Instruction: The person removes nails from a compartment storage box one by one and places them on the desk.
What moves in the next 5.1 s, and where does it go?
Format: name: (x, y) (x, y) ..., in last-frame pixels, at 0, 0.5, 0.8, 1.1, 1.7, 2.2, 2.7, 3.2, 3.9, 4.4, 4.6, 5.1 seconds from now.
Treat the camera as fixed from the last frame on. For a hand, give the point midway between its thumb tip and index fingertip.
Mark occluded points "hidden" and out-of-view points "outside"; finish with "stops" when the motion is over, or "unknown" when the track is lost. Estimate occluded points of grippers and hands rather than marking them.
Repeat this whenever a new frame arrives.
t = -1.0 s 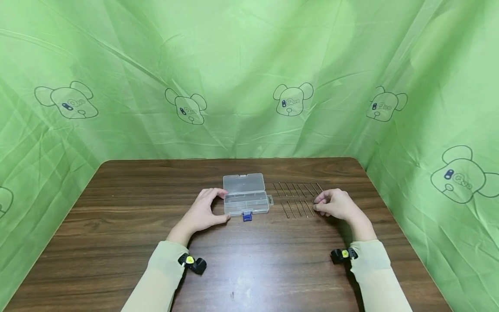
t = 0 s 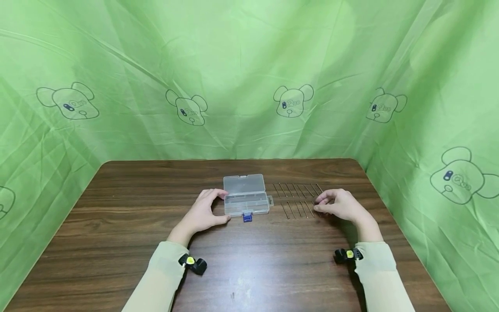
right hand: (316, 207) (297, 199) (278, 195) (267, 192) (254, 201) (253, 208) (252, 210) (253, 210) (253, 210) (253, 210) (253, 211) (255, 206)

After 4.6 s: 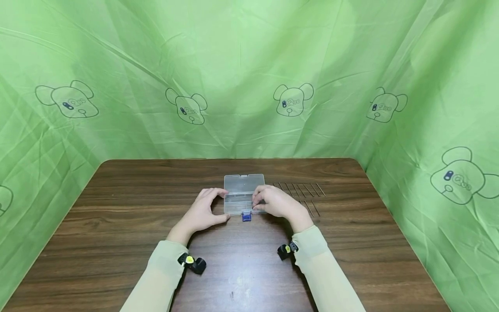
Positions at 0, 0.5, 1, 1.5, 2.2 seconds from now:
thin metal nail: (253, 207) (255, 203) (262, 191) (300, 181) (321, 202)
right hand: (253, 211) (254, 205) (262, 193) (300, 184) (321, 202)

